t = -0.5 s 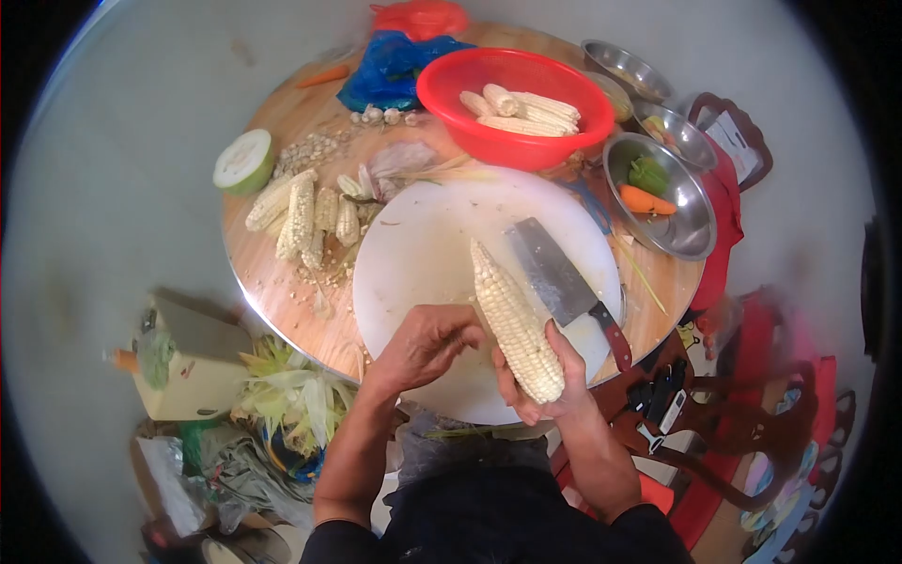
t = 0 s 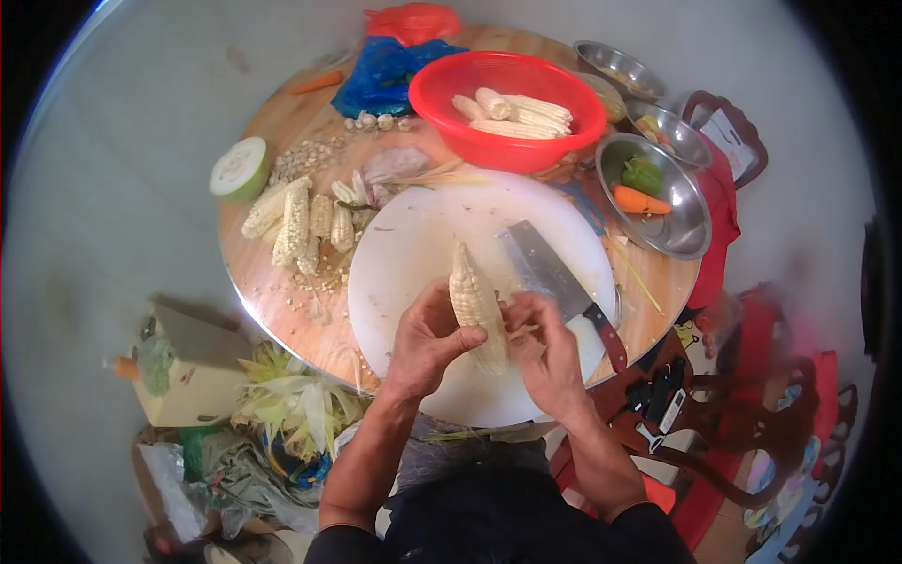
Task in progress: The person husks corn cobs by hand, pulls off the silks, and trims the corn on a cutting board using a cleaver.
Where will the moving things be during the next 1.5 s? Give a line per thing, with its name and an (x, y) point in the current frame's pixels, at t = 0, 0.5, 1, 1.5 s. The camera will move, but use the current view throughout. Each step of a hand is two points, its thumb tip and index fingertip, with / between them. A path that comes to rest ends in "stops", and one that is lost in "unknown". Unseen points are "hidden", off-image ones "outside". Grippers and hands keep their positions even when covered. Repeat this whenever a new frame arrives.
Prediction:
husked white corn cob: (478, 310) (473, 310) (469, 329) (463, 332)
cleaver with red-brown handle: (558, 286) (558, 286) (559, 285) (521, 278)
left hand: (484, 332)/(479, 281) (493, 346)/(472, 298) (474, 356)/(465, 308) (455, 363)/(453, 318)
right hand: (509, 331)/(514, 297) (538, 337)/(539, 337) (591, 316)/(595, 293) (549, 311)/(559, 314)

